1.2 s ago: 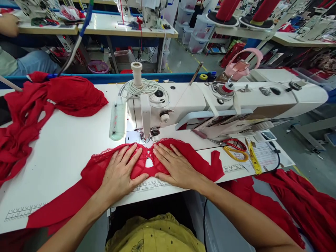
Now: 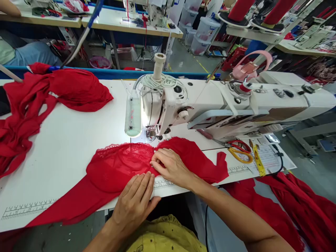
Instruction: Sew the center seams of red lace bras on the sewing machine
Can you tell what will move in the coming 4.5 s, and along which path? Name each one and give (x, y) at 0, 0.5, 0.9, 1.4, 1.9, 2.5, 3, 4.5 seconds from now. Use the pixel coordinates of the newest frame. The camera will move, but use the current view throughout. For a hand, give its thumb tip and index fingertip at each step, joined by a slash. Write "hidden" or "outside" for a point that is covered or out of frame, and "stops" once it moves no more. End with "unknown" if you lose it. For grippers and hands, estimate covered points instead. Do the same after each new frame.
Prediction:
red lace bra: (149, 167) (147, 168) (150, 171) (154, 171) (154, 171) (153, 170) (153, 171) (153, 167)
left hand: (157, 191)/(155, 177) (156, 193)/(155, 178) (137, 176)/(148, 169) (146, 176)/(149, 161) (148, 173)/(151, 154) (147, 173)/(148, 152) (148, 174)/(148, 152) (146, 168)/(147, 149)
right hand: (152, 161)/(155, 165) (149, 162)/(155, 164) (156, 163)/(152, 162) (158, 179)/(152, 154) (162, 175)/(156, 152) (161, 175)/(155, 150) (161, 177)/(155, 150) (160, 173)/(155, 149)

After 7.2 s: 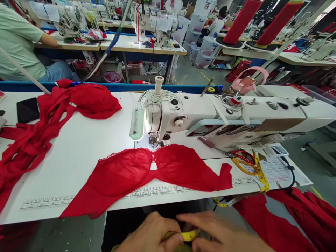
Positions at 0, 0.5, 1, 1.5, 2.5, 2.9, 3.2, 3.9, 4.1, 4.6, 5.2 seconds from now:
red lace bra: (152, 173) (152, 173) (152, 173) (150, 167) (150, 164) (149, 164) (151, 163) (152, 170) (153, 171) (150, 165) (151, 164)
yellow measuring tape: (192, 235) (174, 226) (169, 212) (166, 176) (165, 179) (165, 179) (166, 179) (170, 182) (165, 182) (163, 180) (165, 180)
left hand: (175, 238)/(175, 250) (168, 223)/(162, 241) (151, 208)/(156, 201) (153, 195)/(153, 178) (153, 194)/(155, 174) (153, 193)/(154, 173) (153, 190)/(155, 173) (154, 193)/(153, 177) (153, 193)/(153, 178) (153, 193)/(154, 176) (154, 192)/(154, 173)
right hand: (194, 237)/(185, 227) (175, 218)/(175, 228) (173, 204)/(170, 209) (160, 171)/(161, 177) (160, 170)/(163, 177) (160, 170)/(163, 176) (163, 168)/(167, 175) (167, 165)/(170, 171) (165, 169)/(164, 173) (164, 171)/(161, 174) (167, 171)/(161, 172)

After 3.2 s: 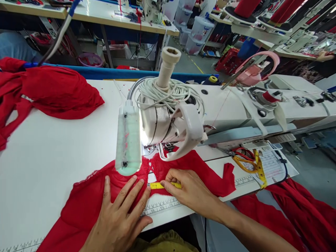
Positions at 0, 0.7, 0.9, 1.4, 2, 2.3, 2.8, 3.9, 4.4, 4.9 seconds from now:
red lace bra: (147, 175) (149, 183) (151, 184) (147, 178) (147, 176) (148, 175) (148, 175) (150, 191) (150, 185) (150, 187)
yellow measuring tape: (164, 185) (169, 191) (164, 192) (161, 187) (162, 185) (161, 185) (161, 185) (266, 177) stops
left hand: (152, 211)/(153, 189) (154, 215)/(152, 194) (154, 215)/(152, 195) (153, 214)/(153, 192) (154, 214)/(153, 189) (154, 213)/(154, 189) (154, 213)/(153, 188) (144, 191)/(139, 168) (124, 177)/(121, 174) (129, 178)/(122, 174)
right hand: (163, 180)/(169, 188) (172, 186)/(175, 190) (169, 190)/(167, 194) (165, 186)/(161, 191) (168, 184)/(162, 186) (171, 182)/(164, 185) (170, 181)/(162, 184) (162, 182)/(156, 170) (176, 165)/(169, 164) (176, 166)/(171, 164)

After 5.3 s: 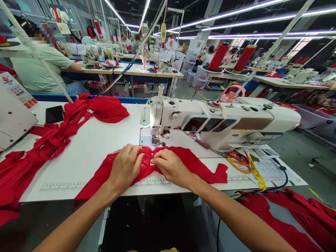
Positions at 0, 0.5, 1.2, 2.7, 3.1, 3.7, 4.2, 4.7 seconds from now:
red lace bra: (149, 166) (147, 168) (152, 167) (148, 166) (159, 179) (175, 180) stops
left hand: (142, 154)/(142, 152) (138, 187)/(142, 180) (146, 173)/(151, 160) (128, 155)/(122, 153) (150, 207)/(151, 199) (163, 182)/(158, 168) (162, 184)/(155, 167) (152, 182)/(164, 176)
right hand: (158, 161)/(153, 165) (154, 164)/(150, 167) (160, 170)/(154, 161) (149, 166)/(144, 156) (162, 163)/(159, 167) (191, 179)/(181, 179) (173, 181)/(172, 179) (179, 177)/(177, 179)

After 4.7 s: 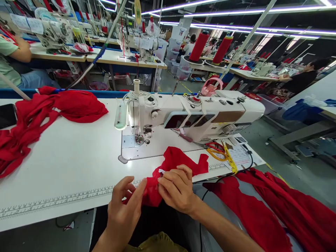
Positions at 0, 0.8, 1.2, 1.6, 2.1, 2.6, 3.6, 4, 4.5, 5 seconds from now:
red lace bra: (155, 183) (152, 187) (152, 186) (153, 187) (154, 185) (154, 183) (155, 183) (154, 181) (160, 175) (159, 179)
left hand: (134, 188)/(146, 181) (145, 180)/(145, 194) (138, 183)/(142, 178) (140, 181)/(144, 185) (142, 173)/(141, 183) (143, 175)/(141, 182) (142, 186)/(148, 185) (144, 179)/(148, 177) (145, 174)/(149, 181) (143, 178)/(151, 181)
right hand: (162, 178)/(160, 181) (153, 176)/(151, 179) (156, 174)/(156, 178) (157, 173)/(158, 178) (158, 170)/(159, 175) (157, 167)/(156, 172) (155, 177)/(152, 181) (156, 181)/(158, 187) (157, 179)/(154, 181) (167, 170)/(162, 178)

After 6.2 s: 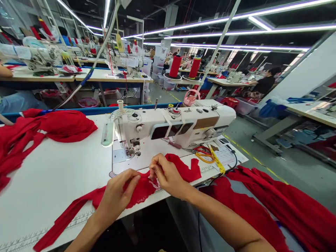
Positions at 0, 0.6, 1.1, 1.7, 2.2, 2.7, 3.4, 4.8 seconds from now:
red lace bra: (147, 185) (142, 181) (140, 184) (136, 190) (139, 185) (123, 197) (117, 195) (118, 201)
scissors with yellow and red handles: (202, 153) (199, 149) (198, 157) (151, 180) (192, 162) (188, 166) stops
left hand: (139, 177)/(141, 178) (121, 168)/(121, 171) (120, 165)/(122, 171) (122, 166)/(121, 176) (87, 179)/(89, 173) (90, 195)/(95, 187) (67, 202)/(77, 201) (69, 209)/(73, 217)
right hand: (153, 163)/(152, 166) (205, 155)/(198, 153) (203, 156)/(202, 156) (153, 177)/(158, 173) (192, 163)/(194, 161) (132, 184)/(120, 187) (98, 189)/(104, 192) (107, 187)/(99, 189)

